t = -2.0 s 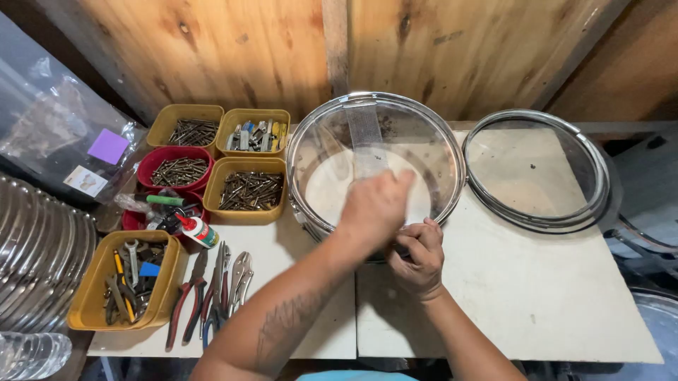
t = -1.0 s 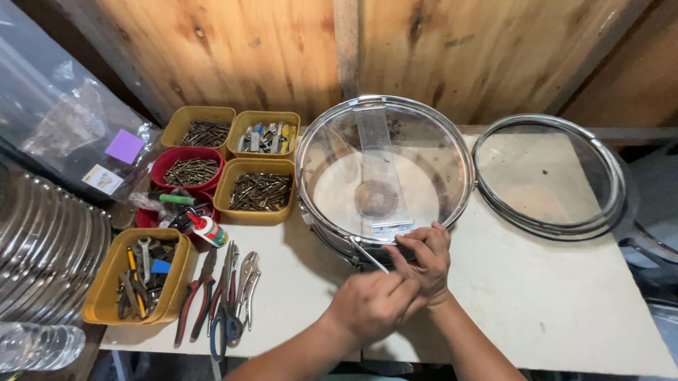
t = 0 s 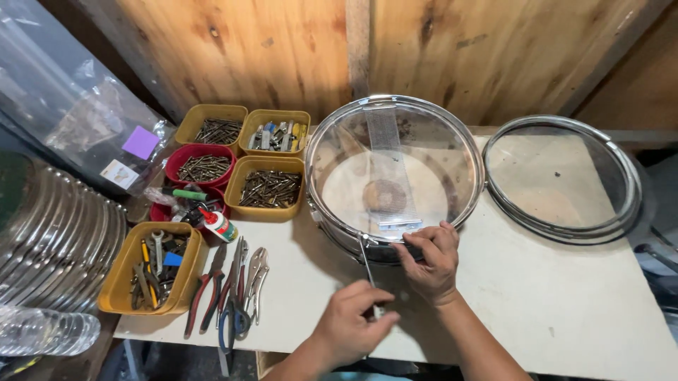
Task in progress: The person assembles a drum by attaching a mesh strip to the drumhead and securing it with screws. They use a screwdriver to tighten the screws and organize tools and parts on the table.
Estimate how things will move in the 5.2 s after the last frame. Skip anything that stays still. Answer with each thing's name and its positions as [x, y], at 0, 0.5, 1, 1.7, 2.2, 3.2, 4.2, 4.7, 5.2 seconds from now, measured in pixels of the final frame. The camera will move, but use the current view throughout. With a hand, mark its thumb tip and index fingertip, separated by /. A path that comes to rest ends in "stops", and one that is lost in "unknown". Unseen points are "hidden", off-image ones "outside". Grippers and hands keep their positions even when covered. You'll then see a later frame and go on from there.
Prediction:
slim silver wrench: [368, 272] [350, 260] [321, 294] [329, 303] [312, 286] [324, 272] [321, 227] [319, 204] [300, 183]
small metal socket: [360, 238] [325, 235] [316, 271] [339, 285] [337, 293] [374, 290] [388, 224] [386, 223] [402, 222]
left hand: [399, 315]/[394, 297] [393, 295]/[385, 284] [340, 329]/[341, 318] [323, 331]/[328, 316] [311, 305]/[310, 305] [334, 265]/[334, 255] [301, 196]/[292, 187] [320, 216]/[320, 207] [296, 174]/[292, 174]
right hand: [395, 243]/[406, 239] [397, 242]/[406, 238] [374, 286]/[371, 273] [340, 289]/[336, 280] [333, 306]/[329, 283] [374, 284]/[376, 293] [393, 193]/[394, 193] [387, 199]/[390, 196] [411, 208]/[395, 191]

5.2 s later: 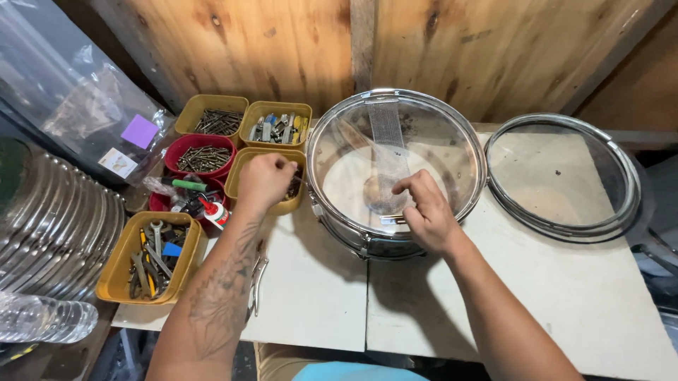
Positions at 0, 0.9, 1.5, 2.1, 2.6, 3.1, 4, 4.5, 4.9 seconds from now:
chrome snare drum: [395, 170] [395, 172] [394, 172] [394, 173] [394, 172] [391, 182] stops
slim silver wrench: [299, 179] [305, 189] [301, 183] [283, 183] [306, 204] [305, 230] [304, 226] [302, 231] [299, 226]
small metal socket: [400, 220] [392, 221] [389, 221] [386, 221] [387, 220] [400, 234] stops
left hand: [295, 170]/[291, 170] [303, 199]/[305, 188] [298, 187]/[306, 179] [290, 186]/[289, 176] [310, 207]/[311, 198] [314, 230]/[311, 224] [313, 231]/[309, 219] [309, 230]/[305, 218] [312, 216]/[311, 211]
right hand: [410, 207]/[394, 189] [401, 205]/[392, 197] [398, 207]/[389, 199] [396, 209]/[388, 201] [395, 210]/[386, 205] [406, 222]/[394, 215] stops

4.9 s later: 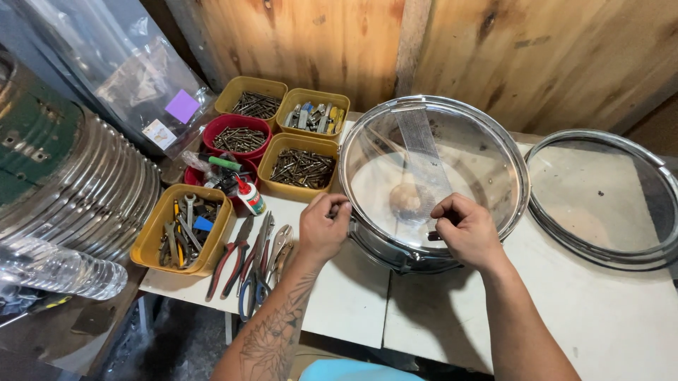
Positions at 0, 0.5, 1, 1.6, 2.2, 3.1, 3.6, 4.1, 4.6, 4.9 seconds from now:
slim silver wrench: [335, 215] [287, 193] [185, 233] stops
left hand: [350, 206]/[349, 201] [301, 179]/[299, 176] [177, 213]/[176, 219] [175, 213]/[175, 224] [216, 221]/[215, 226] [215, 231]/[213, 238] [215, 236]/[213, 239] [222, 241]/[217, 241] [224, 241]/[217, 239] [307, 225]/[296, 212]

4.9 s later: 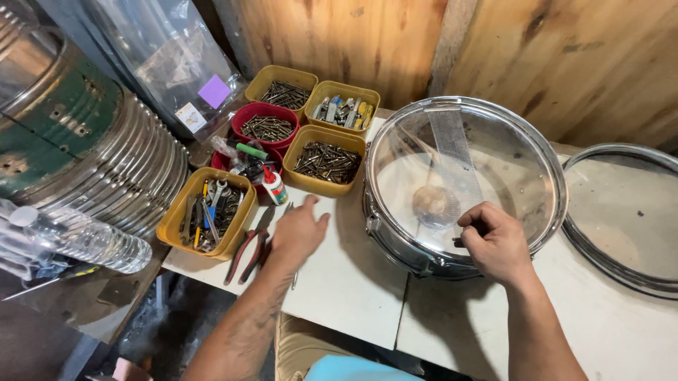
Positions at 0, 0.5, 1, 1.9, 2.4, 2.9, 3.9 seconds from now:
left hand: [329, 217]/[319, 204] [342, 196]/[342, 183] [252, 195]/[239, 192] [224, 226]/[206, 224] [231, 191]/[207, 206] [234, 210]/[214, 206] [241, 153]/[245, 156]

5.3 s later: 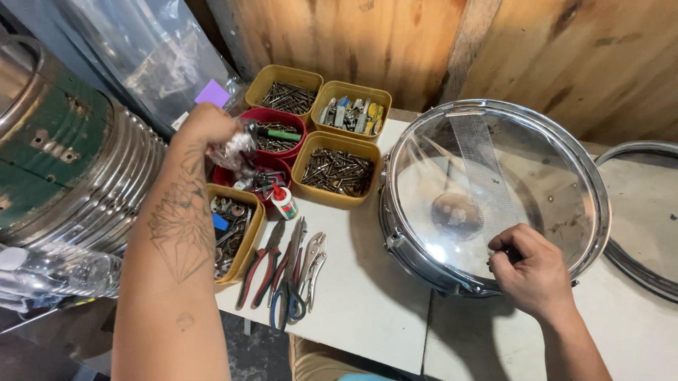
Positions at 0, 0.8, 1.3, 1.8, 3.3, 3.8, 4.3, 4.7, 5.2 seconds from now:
red oval tub of hex keys: [252, 178] [252, 178] [252, 178] [252, 178] [252, 177] [248, 174] [207, 158] [199, 150] [190, 132]
clear bag of black parts: [235, 151] [259, 124] [276, 125] [270, 126] stops
left hand: [245, 128]/[232, 138] [254, 113]/[243, 110] [270, 111]/[259, 117] [221, 140]/[224, 140] [224, 175]/[210, 177] [218, 170]/[210, 174] [177, 148]/[160, 153] [170, 145]/[156, 148] [149, 135]/[131, 132]

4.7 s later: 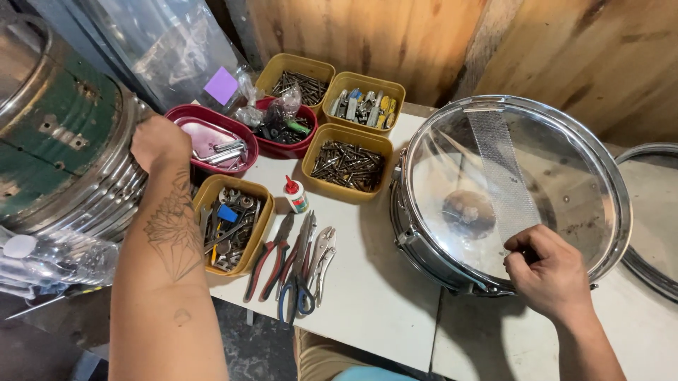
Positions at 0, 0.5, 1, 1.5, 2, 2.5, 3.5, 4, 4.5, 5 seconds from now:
yellow tub of wrenches and tools: [230, 225] [230, 225] [230, 225] [230, 225] [230, 225] [237, 199] [255, 185] [255, 185] [251, 177] [250, 183]
red oval tub of hex keys: [210, 141] [201, 122] [171, 189] [159, 329] [169, 310] [193, 279] [273, 280] [392, 288] stops
left hand: [180, 134]/[165, 137] [159, 123]/[141, 120] [112, 204]/[113, 213] [101, 354]/[89, 368] [114, 332]/[107, 347] [144, 303]/[143, 315] [224, 291]/[219, 293] [342, 265]/[334, 266] [278, 217]/[255, 214] [217, 224]/[263, 228]

